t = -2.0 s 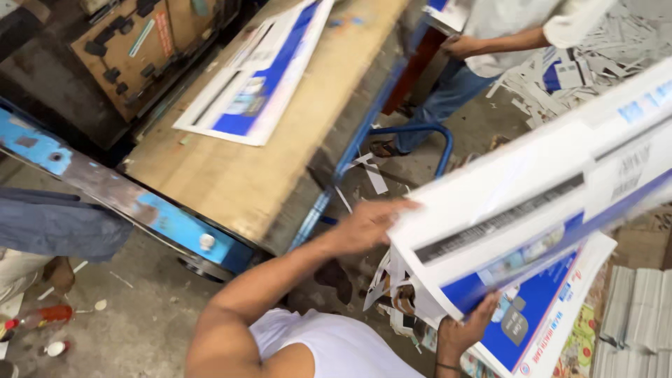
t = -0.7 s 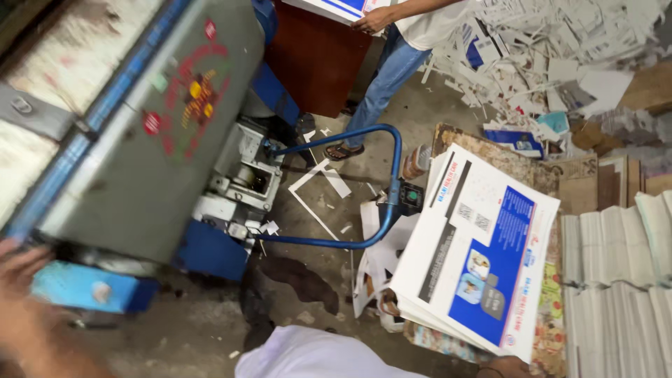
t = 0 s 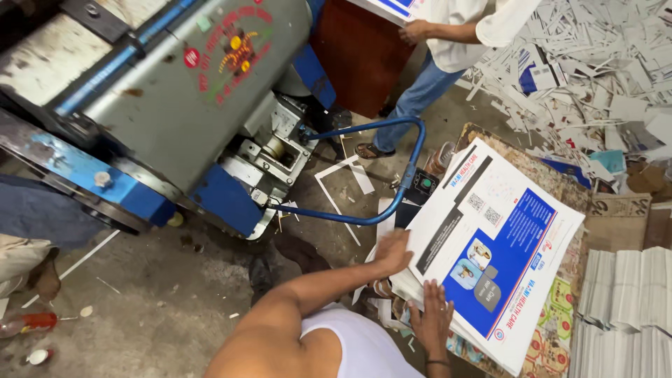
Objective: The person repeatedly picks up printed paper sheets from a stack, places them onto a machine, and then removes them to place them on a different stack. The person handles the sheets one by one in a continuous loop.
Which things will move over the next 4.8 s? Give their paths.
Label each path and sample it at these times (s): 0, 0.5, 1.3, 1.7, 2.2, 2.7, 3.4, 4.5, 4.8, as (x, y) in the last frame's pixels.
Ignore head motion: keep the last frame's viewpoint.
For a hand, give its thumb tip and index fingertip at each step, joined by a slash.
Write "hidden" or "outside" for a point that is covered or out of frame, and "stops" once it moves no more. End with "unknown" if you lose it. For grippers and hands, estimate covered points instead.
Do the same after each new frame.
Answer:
blue and white printed sheet: (491, 250) (453, 100) (245, 56) hidden hidden hidden hidden hidden hidden
blue and white printed sheet: hidden (479, 242) (479, 242) (479, 242) (479, 236) (484, 221) (274, 67) hidden hidden
blue and white printed sheet: hidden hidden hidden hidden hidden (507, 266) (507, 266) (482, 230) (490, 240)
left hand: (412, 254)/(410, 229) (292, 142)/(303, 127) (128, 75)/(127, 72) (86, 93)/(86, 84) (365, 232)/(372, 219) (429, 235)/(446, 211) (193, 114)/(195, 113) (314, 183)/(324, 181) (406, 245)/(411, 227)
right hand: (418, 300)/(438, 281) (398, 240)/(422, 221) (334, 155)/(337, 151) (423, 208)/(443, 200) (489, 292)/(513, 292) (423, 299)/(450, 288) (297, 155)/(290, 132) (443, 285)/(439, 269) (418, 287)/(445, 271)

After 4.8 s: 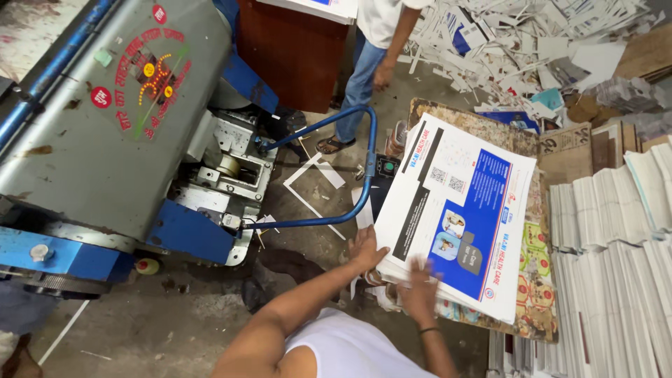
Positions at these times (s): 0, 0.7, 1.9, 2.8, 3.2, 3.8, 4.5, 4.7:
blue and white printed sheet: (457, 212) (302, 84) hidden hidden (171, 30) hidden hidden hidden
blue and white printed sheet: hidden (407, 193) (439, 195) (448, 191) (282, 54) (128, 85) stops
left hand: (381, 238)/(381, 219) (196, 169)/(202, 156) (97, 210)/(98, 198) (413, 224)/(422, 193) (193, 161)/(195, 147) (82, 160)/(81, 159) (217, 202)/(224, 194) (323, 234)/(336, 229)
right hand: (404, 276)/(424, 253) (347, 220)/(339, 196) (394, 210)/(397, 196) (423, 273)/(441, 257) (334, 201)/(329, 178) (253, 172)/(251, 165) (364, 272)/(358, 265) (458, 250)/(461, 239)

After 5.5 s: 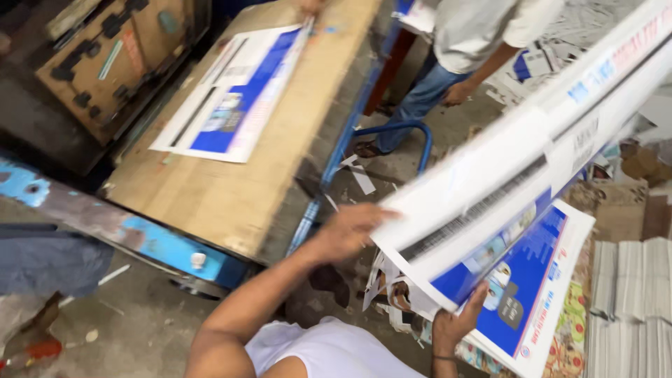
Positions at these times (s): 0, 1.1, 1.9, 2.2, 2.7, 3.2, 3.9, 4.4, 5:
blue and white printed sheet: (536, 173) hidden hidden hidden (307, 37) hidden hidden hidden hidden
blue and white printed sheet: (525, 283) (525, 283) (527, 267) (507, 245) (416, 105) (270, 77) stops
blue and white printed sheet: hidden hidden hidden hidden (504, 247) (504, 247) (519, 257) (529, 259) (489, 118)
left hand: (376, 222)/(391, 207) (39, 146)/(38, 136) (440, 273)/(427, 248) (476, 282)/(485, 254) (277, 156)/(282, 144) (161, 125)/(158, 124) (262, 192)/(269, 182) (447, 274)/(440, 246) (333, 165)/(344, 152)
right hand: (452, 299)/(480, 282) (410, 243)/(413, 242) (509, 323)/(538, 318) (459, 326)/(484, 309) (408, 237)/(402, 208) (338, 181)/(337, 172) (462, 250)/(466, 244) (458, 310)/(484, 293) (442, 251)/(461, 233)

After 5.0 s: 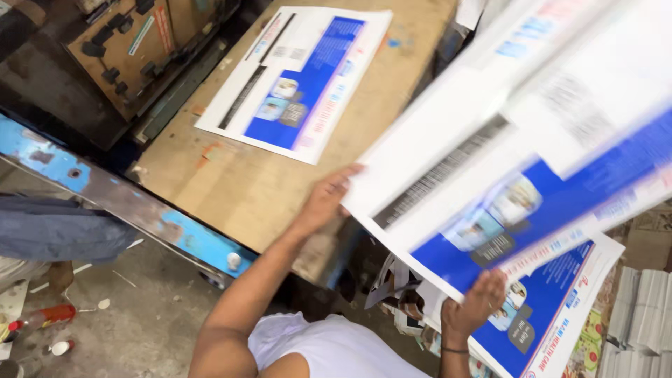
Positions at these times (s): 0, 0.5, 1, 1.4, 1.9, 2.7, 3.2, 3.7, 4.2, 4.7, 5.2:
blue and white printed sheet: (525, 147) (343, 105) (427, 180) (576, 289) (533, 272) (327, 94) (263, 73) (263, 73) (263, 73) (263, 73) hidden
blue and white printed sheet: (541, 305) (541, 305) (541, 305) (541, 305) (541, 305) (541, 305) (533, 270) (533, 282) (544, 289) (570, 234) (342, 98)
left hand: (349, 186)/(361, 173) (216, 140)/(219, 132) (130, 174)/(134, 161) (387, 256)/(388, 248) (429, 266)/(431, 255) (238, 141)/(240, 134) (144, 122)/(144, 116) (256, 194)/(260, 182) (456, 294)/(452, 269) (446, 259)/(471, 243) (241, 135)/(244, 130)
right hand: (460, 283)/(482, 268) (401, 206)/(387, 188) (552, 266)/(556, 258) outside outside/(516, 364) (368, 200)/(359, 177) (472, 226)/(475, 222) (493, 289)/(492, 275) (479, 343)/(505, 328) (482, 316)/(520, 314) (361, 195)/(352, 170)

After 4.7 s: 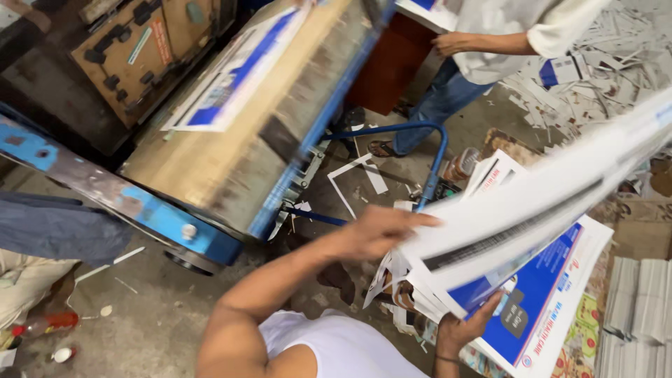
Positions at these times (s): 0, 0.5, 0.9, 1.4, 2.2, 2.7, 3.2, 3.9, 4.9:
blue and white printed sheet: (536, 210) (324, 96) (264, 70) (264, 70) (264, 70) (264, 70) hidden hidden hidden
blue and white printed sheet: (536, 294) (536, 294) (536, 294) (536, 294) (514, 262) (463, 109) (293, 92) hidden (254, 65)
blue and white printed sheet: hidden hidden hidden hidden hidden (511, 257) (511, 257) (512, 262) (529, 225)
left hand: (410, 231)/(432, 213) (226, 132)/(229, 127) (153, 104)/(155, 99) (293, 188)/(304, 186) (464, 276)/(468, 253) (295, 147)/(302, 136) (187, 122)/(185, 120) (156, 152)/(154, 143) (467, 246)/(492, 221)
right hand: (459, 297)/(495, 293) (341, 185)/(332, 161) (361, 186)/(352, 174) (381, 231)/(372, 222) (447, 320)/(473, 304) (421, 235)/(430, 212) (329, 170)/(327, 158) (460, 254)/(456, 244) (462, 305)/(494, 298)

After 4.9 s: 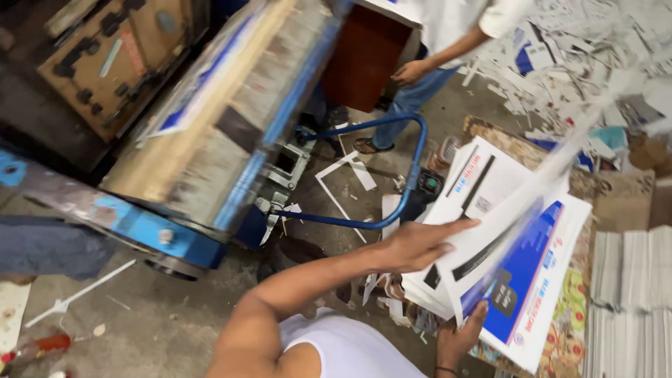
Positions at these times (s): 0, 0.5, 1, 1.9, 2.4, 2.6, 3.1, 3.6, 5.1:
blue and white printed sheet: (514, 220) (329, 102) (234, 84) (234, 84) (234, 84) (234, 84) hidden hidden hidden
blue and white printed sheet: (525, 278) (525, 278) (525, 278) (500, 249) (522, 216) (496, 133) (279, 93) (196, 53) (196, 53)
blue and white printed sheet: hidden hidden hidden hidden (523, 268) (523, 268) (523, 268) (523, 268) (502, 139)
left hand: (445, 250)/(467, 222) (221, 142)/(222, 136) (110, 118)/(114, 111) (411, 255)/(407, 233) (452, 241)/(468, 212) (339, 171)/(351, 159) (191, 138)/(188, 132) (62, 128)/(57, 124) (317, 173)/(330, 159)
right hand: (451, 308)/(484, 299) (339, 196)/(331, 169) (350, 193)/(340, 190) (519, 314)/(547, 319) (456, 300)/(485, 290) (433, 258)/(461, 244) (303, 170)/(296, 149) (366, 220)/(366, 216) (423, 258)/(446, 238)

